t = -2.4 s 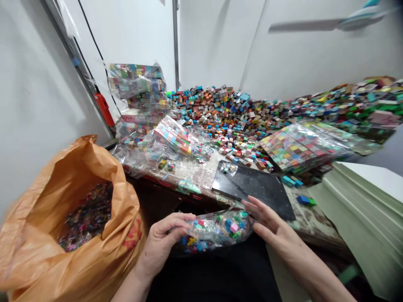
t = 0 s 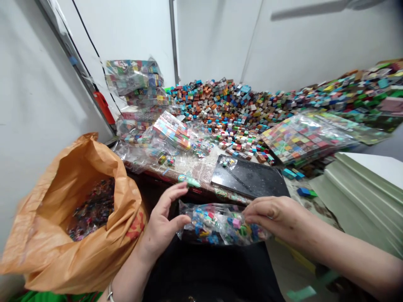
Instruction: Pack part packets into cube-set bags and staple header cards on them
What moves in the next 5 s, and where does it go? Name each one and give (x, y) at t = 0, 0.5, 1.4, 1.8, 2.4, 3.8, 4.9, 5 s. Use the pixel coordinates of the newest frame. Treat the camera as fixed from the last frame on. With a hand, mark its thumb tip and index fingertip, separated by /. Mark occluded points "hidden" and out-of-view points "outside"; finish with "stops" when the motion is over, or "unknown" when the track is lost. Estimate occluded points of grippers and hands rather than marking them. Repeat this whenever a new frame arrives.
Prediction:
clear bag of colorful cubes and part packets: (222, 225) (232, 227) (230, 224) (226, 221) (227, 213) (227, 222) hidden hidden
left hand: (191, 216)/(187, 191) (229, 219)/(226, 213) (227, 208)/(221, 208) (224, 201)/(218, 200) (223, 190)/(217, 188) (203, 199)/(193, 169) unknown
right hand: (246, 214)/(243, 223) (249, 215)/(246, 223) (247, 212)/(243, 218) (241, 201)/(237, 206) (242, 193)/(241, 201) (249, 204)/(244, 211) (263, 214)/(256, 214) unknown

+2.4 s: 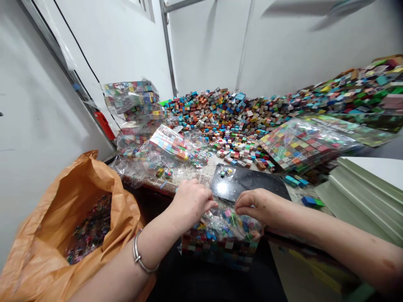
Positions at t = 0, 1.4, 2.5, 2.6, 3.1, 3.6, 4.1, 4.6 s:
clear bag of colorful cubes and part packets: (222, 232) (222, 242) hidden hidden hidden (236, 255) (229, 243) (231, 243)
left hand: (217, 206)/(211, 204) (194, 218)/(184, 186) unknown
right hand: (236, 209)/(236, 218) (244, 222)/(239, 229) (260, 232)/(252, 233) unknown

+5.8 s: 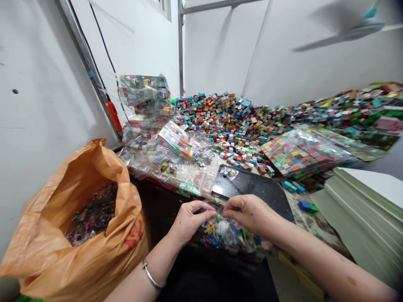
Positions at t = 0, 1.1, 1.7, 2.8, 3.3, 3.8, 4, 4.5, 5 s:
clear bag of colorful cubes and part packets: (228, 237) (223, 233) (229, 238) hidden hidden (272, 173) (244, 184) (224, 185) (220, 175)
left hand: (216, 214)/(215, 211) (200, 205)/(199, 188) (224, 213)/(220, 200) (225, 187)/(227, 186) (232, 163)/(236, 160) (228, 184)/(229, 173) (210, 179)/(213, 176) (201, 170)/(200, 173) (253, 187)/(248, 174)
right hand: (225, 212)/(224, 217) (233, 217)/(227, 216) (235, 218)/(228, 219) unknown

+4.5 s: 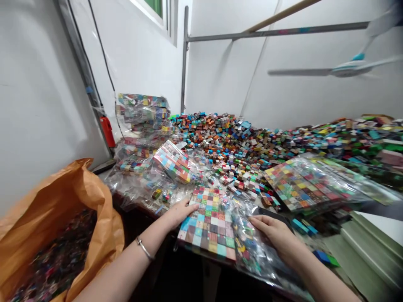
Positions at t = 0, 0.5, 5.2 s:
clear bag of colorful cubes and part packets: (227, 228) (221, 213) hidden
left hand: (199, 205)/(198, 207) (263, 238)/(255, 217) unknown

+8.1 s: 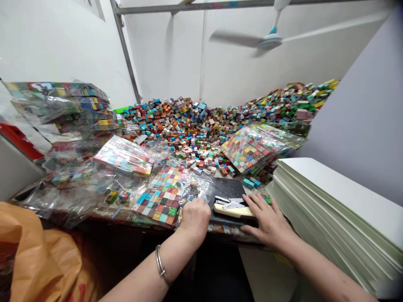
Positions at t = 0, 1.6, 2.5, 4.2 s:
cream stapler: (234, 208) (237, 220) hidden (229, 227)
left hand: (203, 210)/(203, 213) (203, 210)/(203, 217) (205, 213)/(203, 219) (201, 218)/(199, 225)
right hand: (244, 223)/(243, 196) (237, 221)/(241, 228) unknown

